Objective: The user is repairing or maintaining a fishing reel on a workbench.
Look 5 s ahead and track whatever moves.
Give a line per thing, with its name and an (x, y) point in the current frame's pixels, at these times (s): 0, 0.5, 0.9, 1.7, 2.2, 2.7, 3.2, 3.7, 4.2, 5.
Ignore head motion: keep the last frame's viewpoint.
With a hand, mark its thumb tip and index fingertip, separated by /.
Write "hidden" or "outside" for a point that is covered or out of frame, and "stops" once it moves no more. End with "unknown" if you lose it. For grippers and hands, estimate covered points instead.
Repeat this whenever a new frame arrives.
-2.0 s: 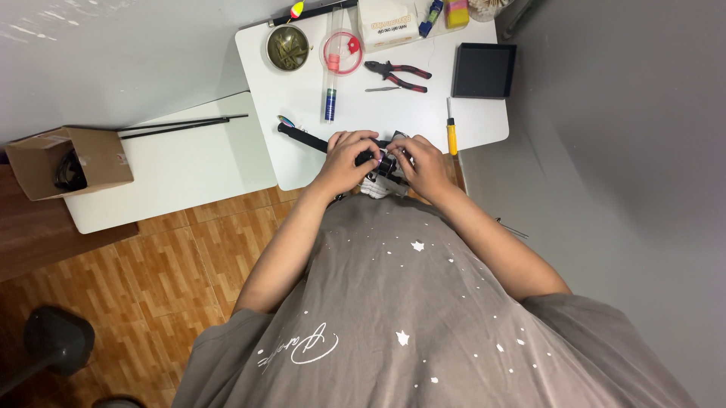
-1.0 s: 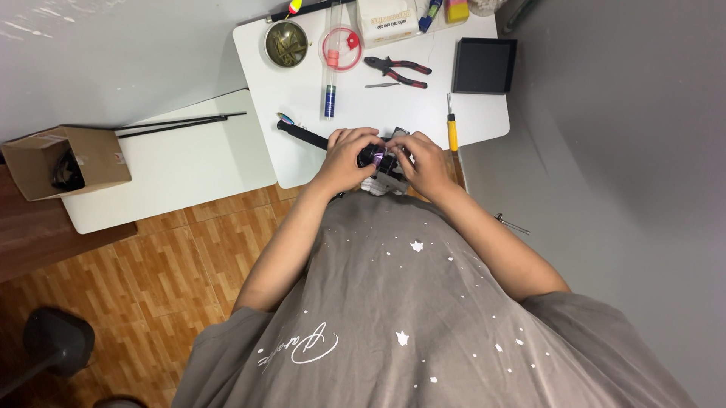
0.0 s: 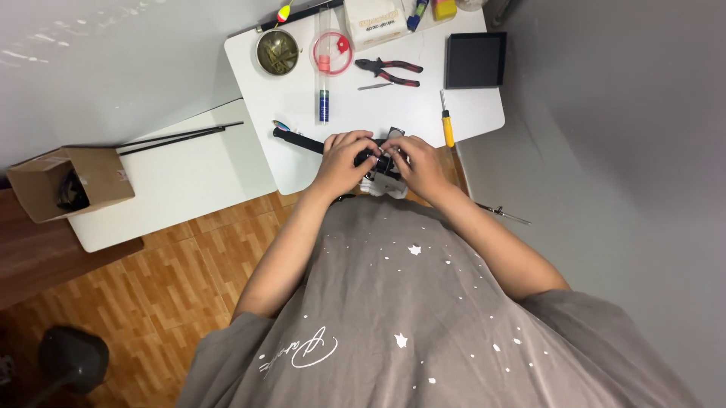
black and purple fishing reel: (378, 161) (376, 152) (370, 147) (361, 141) (359, 140) (360, 140) (359, 142) (358, 141) stops
left hand: (375, 163)/(374, 155) (371, 159)/(376, 144) (365, 150)/(366, 138) (359, 147)/(365, 131) (356, 151)/(365, 128) (357, 150)/(366, 129) (360, 149)/(365, 129) (356, 149)/(363, 126) (355, 144)/(362, 129) (353, 140)/(360, 128)
right hand: (391, 152)/(387, 145) (395, 146)/(393, 138) (385, 143)/(385, 135) (379, 145)/(376, 137) (376, 148)/(373, 141) (375, 149)/(370, 141) (374, 145)/(371, 138) (375, 143)/(372, 139) (369, 143)/(367, 138) (367, 141)/(367, 134)

